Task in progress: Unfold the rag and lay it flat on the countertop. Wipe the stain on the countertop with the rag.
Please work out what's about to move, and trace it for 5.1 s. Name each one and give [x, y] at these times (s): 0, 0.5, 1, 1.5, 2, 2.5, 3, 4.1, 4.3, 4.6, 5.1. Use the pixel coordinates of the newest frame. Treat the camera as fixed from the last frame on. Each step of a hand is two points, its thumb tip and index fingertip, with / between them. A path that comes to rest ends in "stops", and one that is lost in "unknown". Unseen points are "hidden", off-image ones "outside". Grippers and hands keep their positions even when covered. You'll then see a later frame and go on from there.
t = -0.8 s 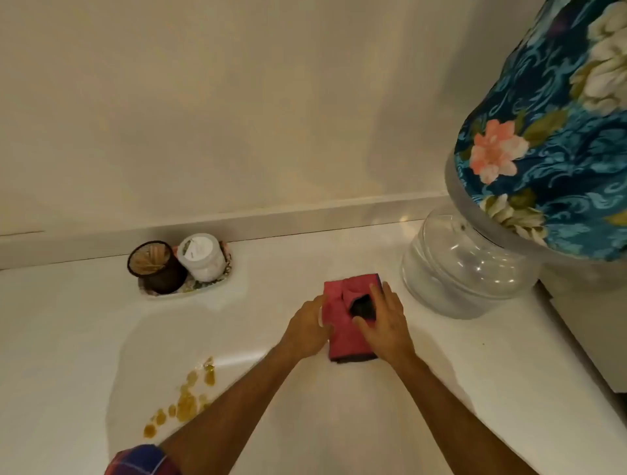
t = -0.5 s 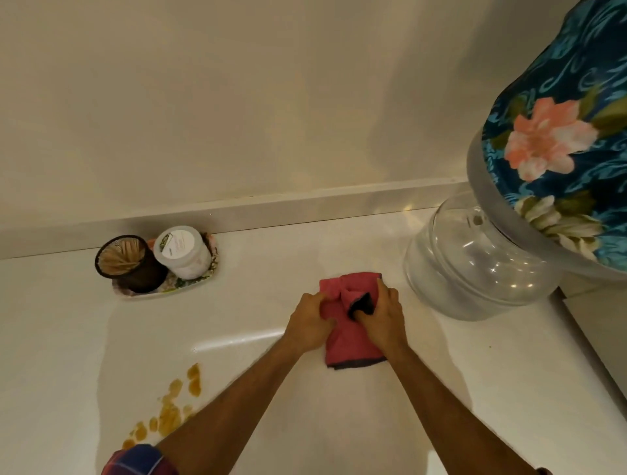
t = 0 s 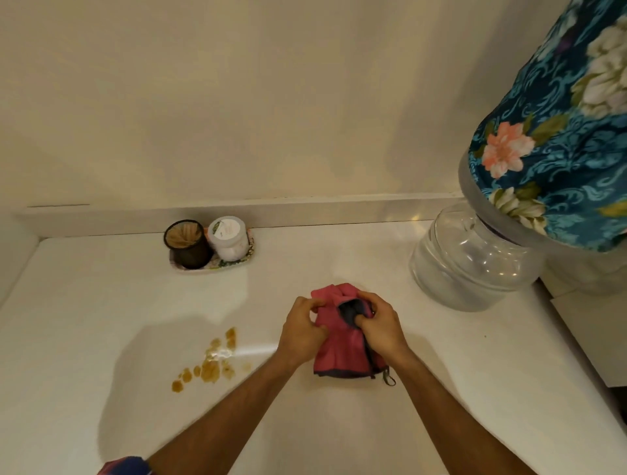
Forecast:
pink rag with dark trim: [347, 332] [322, 369] [321, 333] [205, 358] [301, 340] [183, 376] [300, 383] [230, 464] [280, 426] [283, 347] [168, 375]
left hand: [324, 328]/[328, 306] [217, 394]/[206, 360] [145, 400]/[131, 358] [140, 401]/[128, 359] [142, 400]/[129, 358] [132, 397]/[129, 359] [140, 399]/[127, 360] [137, 405]/[127, 360] [141, 406]/[128, 361] [144, 404]/[128, 358] [131, 400]/[121, 358]
right hand: [358, 319]/[351, 293] [297, 384]/[317, 348] [295, 338]/[313, 318] [183, 383]/[194, 347] [272, 344]/[296, 326] [159, 412]/[161, 375] [277, 407]/[288, 365] outside/[212, 458] [257, 464]/[265, 407] [254, 368]/[271, 328] [133, 422]/[141, 374]

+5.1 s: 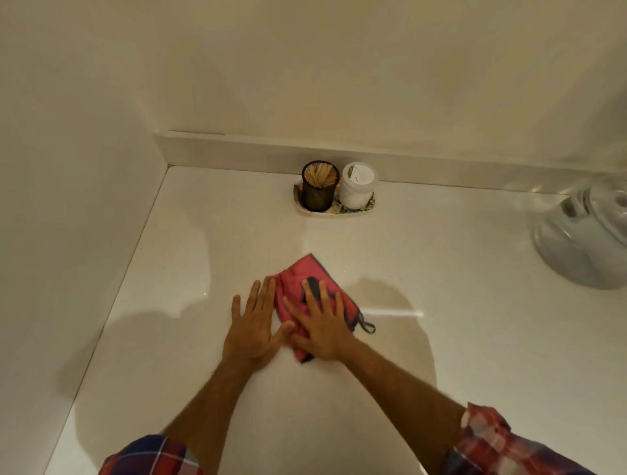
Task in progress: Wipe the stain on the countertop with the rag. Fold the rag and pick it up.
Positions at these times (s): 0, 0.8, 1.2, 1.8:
pink rag with dark trim: [313, 305] [426, 366] [442, 368] [520, 256]
left hand: [290, 320]/[271, 283] [400, 356]/[381, 343] [428, 354]/[429, 331] [505, 254]/[502, 230]
right hand: [287, 341]/[288, 300] [443, 366]/[454, 330] [458, 358]/[457, 355] [535, 260]/[532, 246]

